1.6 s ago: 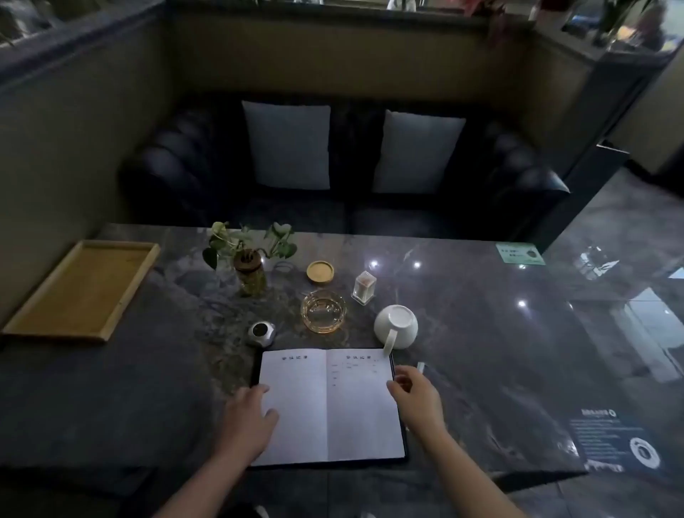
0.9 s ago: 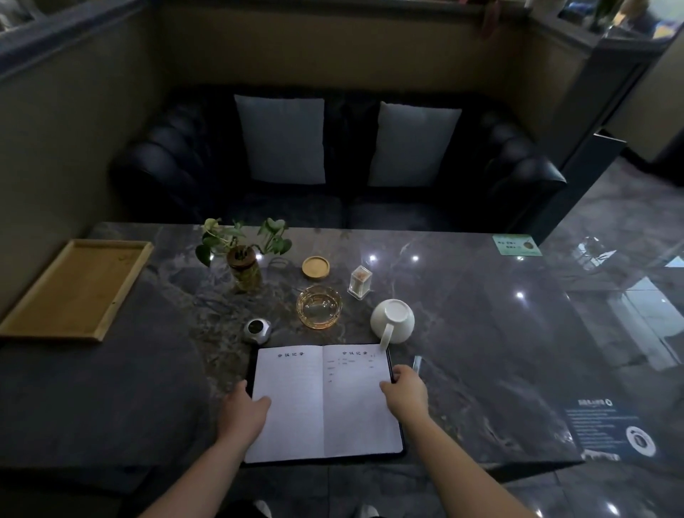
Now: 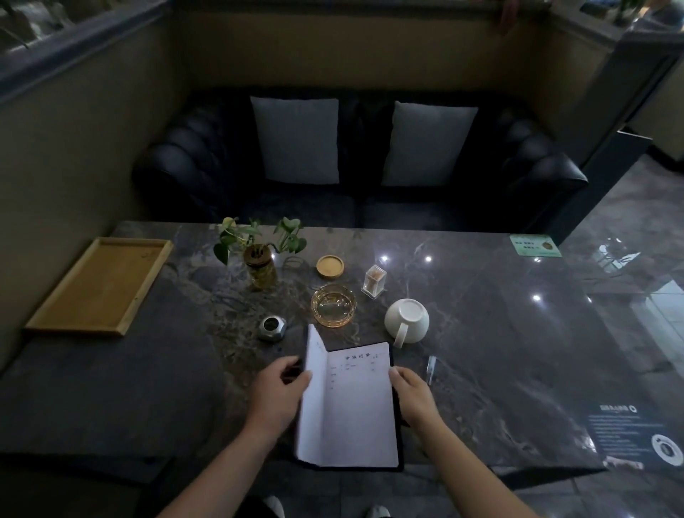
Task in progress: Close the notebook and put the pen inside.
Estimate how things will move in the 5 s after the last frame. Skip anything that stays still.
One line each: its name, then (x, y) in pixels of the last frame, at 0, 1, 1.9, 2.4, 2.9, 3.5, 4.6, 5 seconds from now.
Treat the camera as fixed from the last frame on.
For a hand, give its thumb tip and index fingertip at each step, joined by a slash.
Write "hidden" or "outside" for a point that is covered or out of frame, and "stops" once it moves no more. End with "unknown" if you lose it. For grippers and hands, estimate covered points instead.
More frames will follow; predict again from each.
black notebook with gold lettering: (344, 406) (356, 382) (361, 381) (361, 383) (359, 386) (357, 386) (356, 386) (361, 383)
pen: (431, 373) (431, 373) (435, 390) (415, 316) (362, 327) (358, 336) hidden hidden
left hand: (307, 373)/(301, 357) (338, 349)/(345, 322) (337, 361)/(344, 338) (338, 363)/(345, 342) (334, 361)/(344, 342) (335, 362)/(345, 342) (334, 360)/(343, 339) (337, 363)/(342, 336)
right hand: (391, 369)/(384, 373) (382, 384)/(381, 360) (432, 369)/(439, 343) (414, 312)/(419, 287) (360, 321)/(359, 305) (358, 329)/(354, 326) (371, 349)/(369, 322) (382, 364)/(383, 360)

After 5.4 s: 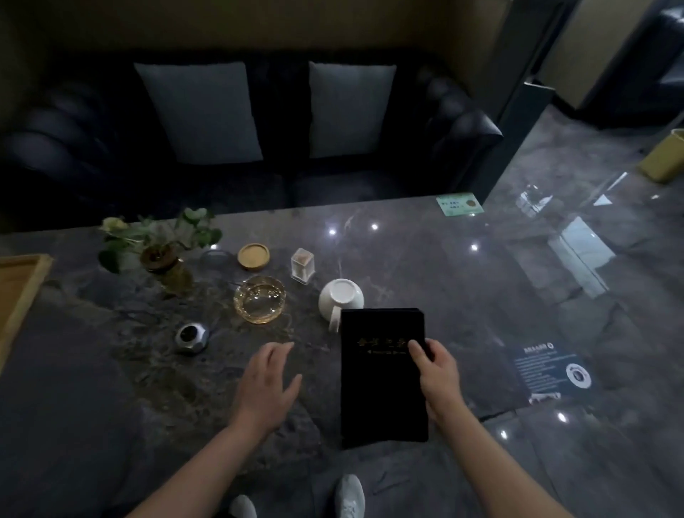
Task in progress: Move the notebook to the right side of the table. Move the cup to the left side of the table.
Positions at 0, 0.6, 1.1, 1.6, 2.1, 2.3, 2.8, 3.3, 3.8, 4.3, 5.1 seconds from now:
black notebook with gold lettering: (384, 375) (430, 352) (446, 320) (469, 286) (487, 271) stops
white ceramic cup: (341, 299) (341, 299) (341, 299) (341, 299) (341, 299) (341, 299) (341, 299) (341, 299) (338, 297) (329, 311) (315, 325)
left hand: (298, 377)/(289, 348) (334, 356)/(311, 335) (332, 350)/(310, 329) (333, 351)/(311, 330) (332, 352)/(310, 332) (332, 353)/(309, 332) (332, 352)/(310, 332) (267, 384)/(255, 367) (250, 393)/(241, 372) (249, 394)/(240, 365) (250, 394)/(239, 360)
right hand: (410, 344)/(406, 347) (441, 337)/(461, 316) (413, 340)/(423, 309) (442, 303)/(449, 275) (465, 290)/(468, 263) (465, 291)/(467, 263) (422, 302)/(429, 283) (331, 320)/(344, 328) (335, 312)/(342, 319) (329, 348)/(318, 347) (325, 361)/(315, 358)

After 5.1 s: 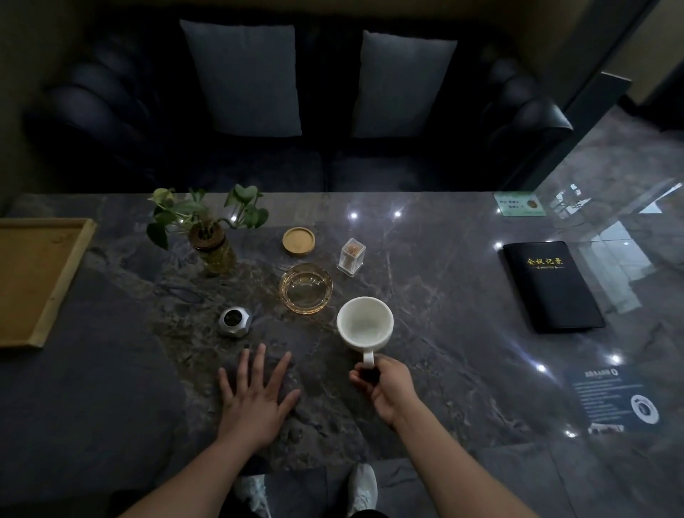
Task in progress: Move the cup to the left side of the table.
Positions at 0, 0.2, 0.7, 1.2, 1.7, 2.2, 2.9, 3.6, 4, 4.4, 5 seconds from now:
white ceramic cup: (364, 324) (374, 325) (372, 328) (337, 331) (166, 369) (108, 379) (103, 381) (90, 378) outside outside outside
left hand: (295, 389)/(283, 351) (295, 389)/(283, 352) (292, 390)/(283, 355) (240, 408)/(224, 382) (145, 447)/(120, 428) (127, 456)/(112, 440) (144, 419)/(120, 424) (121, 397)/(134, 399) (23, 431)/(33, 437) outside outside
right hand: (373, 363)/(362, 359) (375, 366)/(371, 359) (381, 366)/(374, 366) (347, 362)/(352, 378) (194, 392)/(209, 401) (135, 394)/(163, 401) (177, 395)/(183, 355) (178, 398)/(184, 357) (102, 405)/(98, 364) (34, 409)/(52, 361) (47, 408)/(62, 362)

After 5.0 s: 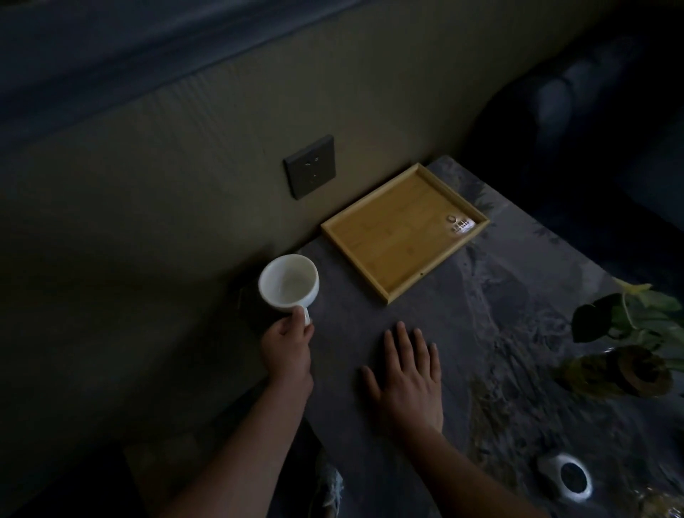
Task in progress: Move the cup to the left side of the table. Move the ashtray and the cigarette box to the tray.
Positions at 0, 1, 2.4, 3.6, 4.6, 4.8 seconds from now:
white ceramic cup: (289, 283) (286, 264) stops
small silver hexagonal box with black top: (566, 476) (566, 476) (566, 476) (561, 459) (425, 246) (430, 242)
round glass ashtray: (660, 504) (660, 504) (660, 504) outside (482, 345) (487, 332)
left hand: (298, 309)/(302, 311) (312, 280)/(317, 284) (496, 462)/(514, 438) (582, 492)/(571, 437) (430, 258)/(425, 231) (435, 255)/(430, 229)
right hand: (365, 366)/(391, 333) (365, 365)/(391, 335) outside outside (459, 362)/(520, 320) (463, 345)/(522, 308)

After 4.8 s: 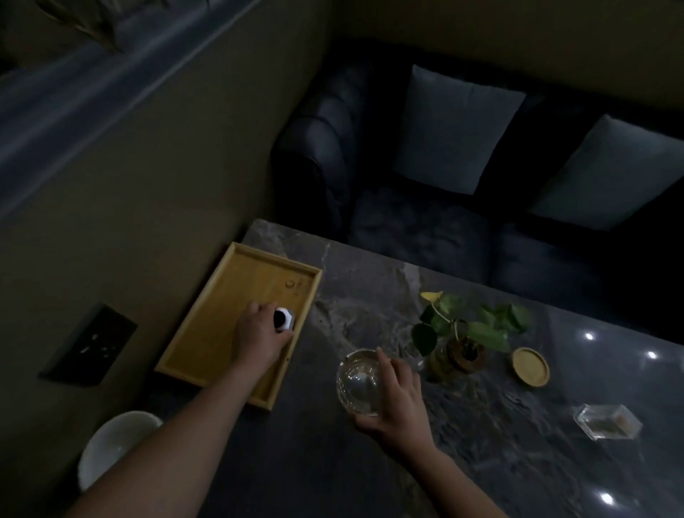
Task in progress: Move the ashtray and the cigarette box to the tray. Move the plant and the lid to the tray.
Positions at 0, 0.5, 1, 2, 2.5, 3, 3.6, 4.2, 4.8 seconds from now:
round glass ashtray: (364, 381) (364, 369) (310, 366) (205, 346) (202, 344) stops
round wooden lid: (530, 366) (530, 366) (530, 366) (530, 366) (530, 366) (530, 366) (530, 366) (523, 363) (512, 359)
left hand: (291, 331)/(275, 305) (287, 337)/(273, 310) (259, 429)/(232, 401) (261, 430)/(229, 398) (260, 429)/(229, 397) (258, 431)/(229, 401) (315, 453)/(304, 425) (472, 382)/(431, 344) (465, 376)/(438, 347)
right hand: (351, 417)/(378, 349) (351, 402)/(380, 337) (305, 401)/(316, 326) (213, 377)/(211, 309) (214, 372)/(208, 312) (237, 369)/(238, 320) (463, 405)/(463, 392) (516, 369)/(547, 342) (508, 363)/(527, 338)

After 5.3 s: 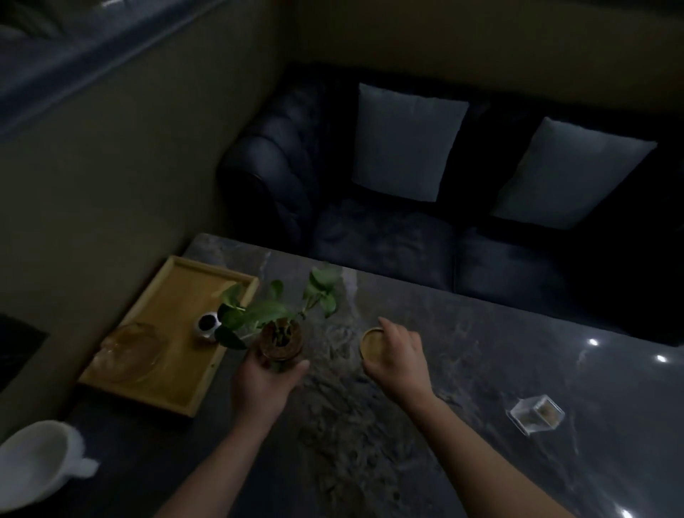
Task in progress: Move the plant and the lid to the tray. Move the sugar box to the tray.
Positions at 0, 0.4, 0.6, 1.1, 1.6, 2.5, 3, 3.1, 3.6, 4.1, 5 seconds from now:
green plant in glass jar: (280, 342) (182, 333) (147, 345) (120, 366) (113, 364) (146, 309) (164, 258) (164, 261) (163, 265) (171, 267) (171, 267)
round wooden lid: (376, 346) (287, 315) (242, 297) (193, 283) (187, 283) (183, 278) stops
left hand: (308, 364)/(279, 338) (220, 352)/(191, 331) (188, 357)/(150, 335) (166, 376)/(129, 356) (161, 368)/(129, 353) (180, 314)/(156, 304) (191, 266)/(161, 261) (190, 265)/(158, 261) (190, 270)/(163, 268) (190, 283)/(151, 273) (334, 394)/(325, 363)
right hand: (362, 355)/(382, 318) (273, 328)/(288, 284) (228, 309)/(238, 272) (186, 306)/(189, 267) (188, 294)/(195, 279) (261, 306)/(277, 289) (262, 315)/(282, 294) (263, 315)/(282, 295) (264, 316)/(283, 295) (262, 312)/(282, 291) (475, 447)/(483, 437)

